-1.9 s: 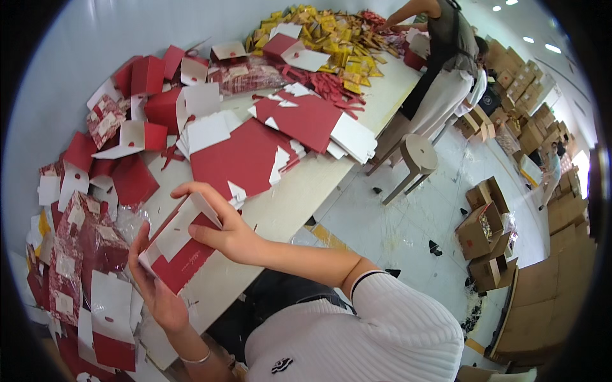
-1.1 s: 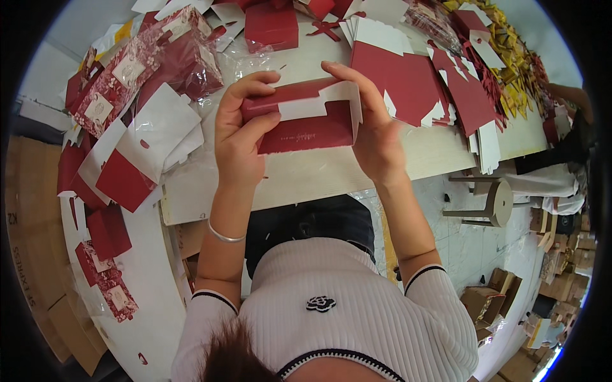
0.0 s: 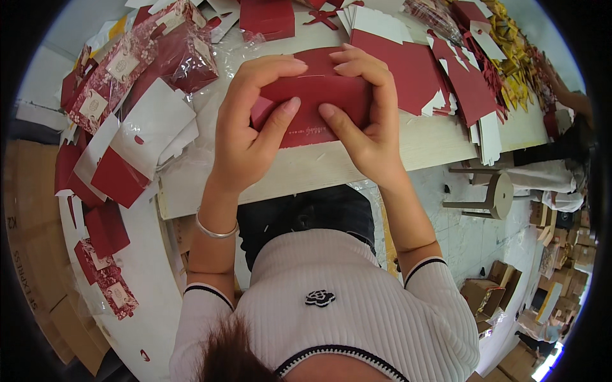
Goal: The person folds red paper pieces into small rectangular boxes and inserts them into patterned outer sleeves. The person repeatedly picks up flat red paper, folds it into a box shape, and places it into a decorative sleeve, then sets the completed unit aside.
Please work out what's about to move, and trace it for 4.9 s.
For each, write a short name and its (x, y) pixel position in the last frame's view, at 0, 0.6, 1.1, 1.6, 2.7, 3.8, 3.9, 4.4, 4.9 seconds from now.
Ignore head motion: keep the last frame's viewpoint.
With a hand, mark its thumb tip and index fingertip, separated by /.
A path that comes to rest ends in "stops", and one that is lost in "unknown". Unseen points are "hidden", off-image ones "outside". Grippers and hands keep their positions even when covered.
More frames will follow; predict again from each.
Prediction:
red floral paper gift box: (311, 100) (289, 84) (301, 105) (311, 116) (282, 128) (285, 127) (285, 127) (285, 127) (286, 134)
red ribbon handle: hidden hidden hidden hidden (316, 15) (353, 177) (360, 161) (337, 187) (293, 122)
left hand: (292, 101)/(298, 71) (258, 89)/(255, 61) (309, 158)/(252, 96) (224, 138)/(249, 125) (258, 161)/(273, 160) (350, 193)/(347, 169) (349, 191)/(352, 170) (318, 198)/(331, 183) (280, 156)/(284, 146)
right hand: (325, 109)/(341, 72) (311, 134)/(309, 122) (339, 120)/(336, 96) (343, 121)/(339, 103) (321, 4)/(319, 3) (379, 117)/(346, 141) (387, 116)/(354, 146) (334, 192)/(329, 176) (302, 123)/(299, 118)

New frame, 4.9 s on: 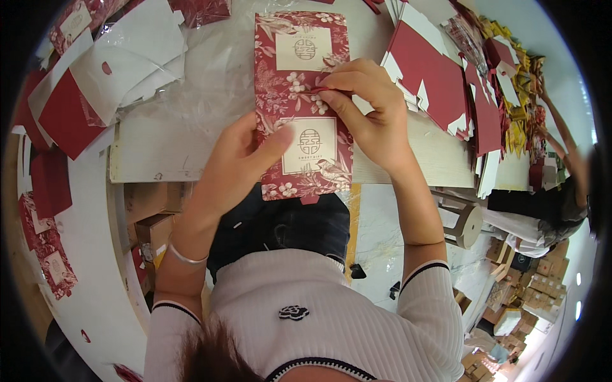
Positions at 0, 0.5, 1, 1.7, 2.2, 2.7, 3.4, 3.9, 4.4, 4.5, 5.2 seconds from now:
red floral paper gift box: (303, 103) (313, 110) (330, 124) (327, 118) (325, 120) (329, 122) (331, 89) (316, 49) hidden hidden hidden
red ribbon handle: (318, 91) (328, 104) (326, 109) (335, 95) (331, 96) (337, 83) (357, 38) (384, 39) hidden hidden hidden
red floral paper gift box: hidden hidden hidden hidden hidden hidden hidden (435, 70) (435, 70) (435, 70) (412, 76)
left hand: (290, 129)/(294, 118) (316, 152)/(314, 123) (284, 130)/(311, 115) (321, 128)/(317, 116) (322, 132)/(322, 120) (326, 134)/(336, 122) (316, 49)/(315, 30) outside (302, 92)/(302, 60) (329, 107)/(334, 73) (392, 109)/(378, 65)
right hand: (328, 96)/(328, 88) (335, 111)/(332, 101) (338, 109)/(335, 99) (334, 104)/(324, 97) (325, 104)/(320, 102) (323, 95)/(326, 90) (440, 0)/outside (413, 159)/(433, 49) (485, 52)/(482, 41) (420, 87)/(440, 52) (412, 48)/(428, 59)

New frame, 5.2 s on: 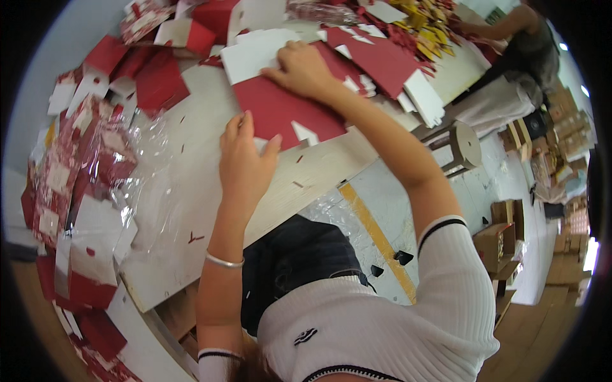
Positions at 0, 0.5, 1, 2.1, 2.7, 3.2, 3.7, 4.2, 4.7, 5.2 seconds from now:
red floral paper gift box: (277, 95) (233, 99) (181, 169) (199, 189) (184, 174) (174, 204) (182, 207) (176, 205) (182, 194) (183, 187)
left hand: (278, 138)/(245, 115) (254, 125)/(169, 103) (201, 175)/(124, 166) (119, 210)/(152, 174) (163, 205)/(115, 155) (158, 212)/(129, 183) (151, 205)/(134, 197) (183, 224)/(157, 205) (171, 191)/(157, 172) (119, 216)/(112, 177)
right hand: (264, 71)/(286, 64) (192, 68)/(213, 66) (180, 141)/(198, 129) (236, 192)/(192, 130) (211, 150)/(192, 84) (214, 182)/(177, 122) (212, 179)/(182, 143) (215, 174)/(195, 149) (195, 166)/(176, 142) (221, 177)/(203, 161)

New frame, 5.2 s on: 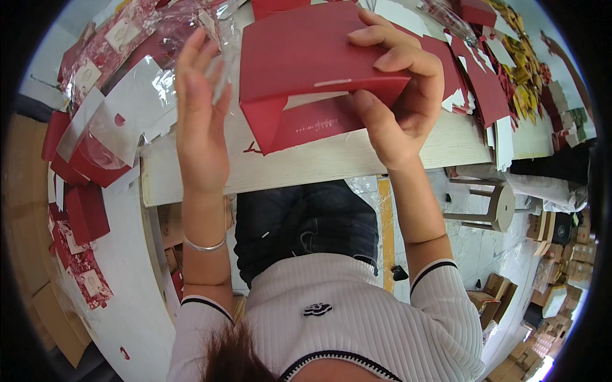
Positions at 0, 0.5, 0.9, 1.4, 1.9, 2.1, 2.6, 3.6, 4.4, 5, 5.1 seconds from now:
red floral paper gift box: (316, 76) (288, 79) (302, 99) (330, 93) (364, 111) (370, 118) (342, 98) (291, 98) (287, 106) stops
red ribbon handle: hidden hidden hidden (385, 94) (385, 94) (385, 94) (385, 94) (385, 94) (378, 93) (353, 95) (347, 89)
left hand: (200, 71)/(206, 36) (292, 140)/(262, 109) (304, 166)/(290, 137) (306, 170)/(297, 134) (312, 174)/(316, 143) (311, 174)/(319, 146) (325, 181)/(302, 128) (290, 127)/(293, 105) (267, 116)/(283, 109) (308, 115)/(311, 83) (301, 116)/(303, 88)
right hand: (356, 93)/(369, 62) (366, 111)/(368, 86) (328, 142)/(330, 137) (309, 125)/(312, 105) (337, 149)/(340, 150) (344, 149)/(344, 147) (405, 108)/(399, 99) (332, 132)/(309, 102) (395, 110)/(392, 107) (432, 108)/(411, 99) (428, 106)/(406, 102)

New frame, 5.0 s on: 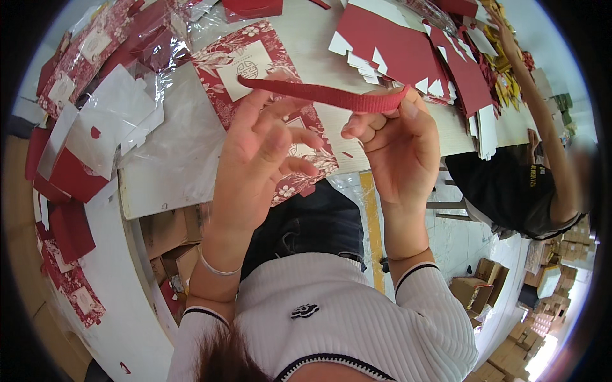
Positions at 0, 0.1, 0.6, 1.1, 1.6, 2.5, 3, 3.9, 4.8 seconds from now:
red floral paper gift box: (263, 105) (263, 105) (263, 105) (263, 105) (263, 105) (263, 105) (257, 127) (263, 138) (267, 136)
red ribbon handle: (325, 95) (318, 89) (327, 147) (295, 139) (301, 124) (280, 103) (283, 110) (277, 120) (284, 122)
left hand: (277, 119)/(282, 83) (270, 120)/(273, 89) (285, 123)/(267, 124) (276, 122)/(264, 116) (287, 141)/(277, 118) (246, 157)/(253, 161) (277, 138)/(280, 127) (269, 139)/(277, 132) (264, 138)/(278, 126)
right hand: (410, 104)/(387, 96) (407, 102)/(383, 98) (376, 136)/(373, 119) (310, 135)/(317, 128) (302, 158)/(305, 131) (290, 104)/(288, 95) (295, 108)/(290, 102) (292, 120)/(285, 109) (296, 114)/(290, 107)

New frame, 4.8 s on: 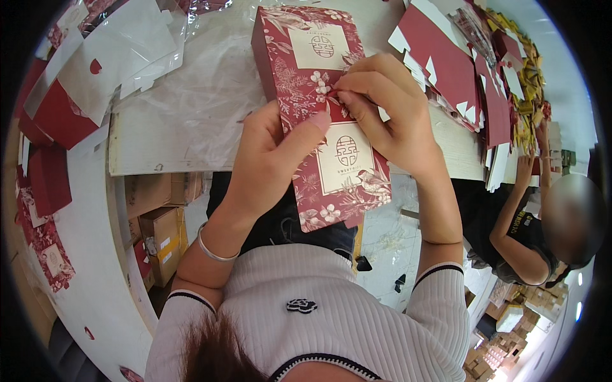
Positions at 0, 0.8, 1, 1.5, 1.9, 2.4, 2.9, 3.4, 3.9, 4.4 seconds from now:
red floral paper gift box: (320, 115) (328, 116) (327, 118) (330, 118) (329, 126) (313, 133) (443, 2) (502, 53) stops
red ribbon handle: (337, 103) (346, 85) (347, 86) (349, 81) (345, 86) (307, 35) hidden hidden hidden hidden
flat red and white box blank: hidden hidden hidden hidden hidden hidden (461, 79) (416, 50) (408, 60) (389, 72)
left hand: (308, 114)/(324, 105) (306, 105)/(316, 103) (313, 114)/(318, 110) (308, 112)/(321, 109) (298, 134)/(291, 126) (299, 91)/(284, 68) outside (367, 100)/(378, 58) (413, 89)/(395, 15) (401, 93)/(391, 29)
right hand: (348, 97)/(347, 88) (340, 91)/(332, 84) (340, 90)/(332, 89) (329, 100)/(321, 92) (336, 68)/(319, 55) (414, 27)/outside (480, 29)/(466, 12) (425, 36)/(445, 39) (445, 26)/(455, 37) (402, 42)/(413, 46)

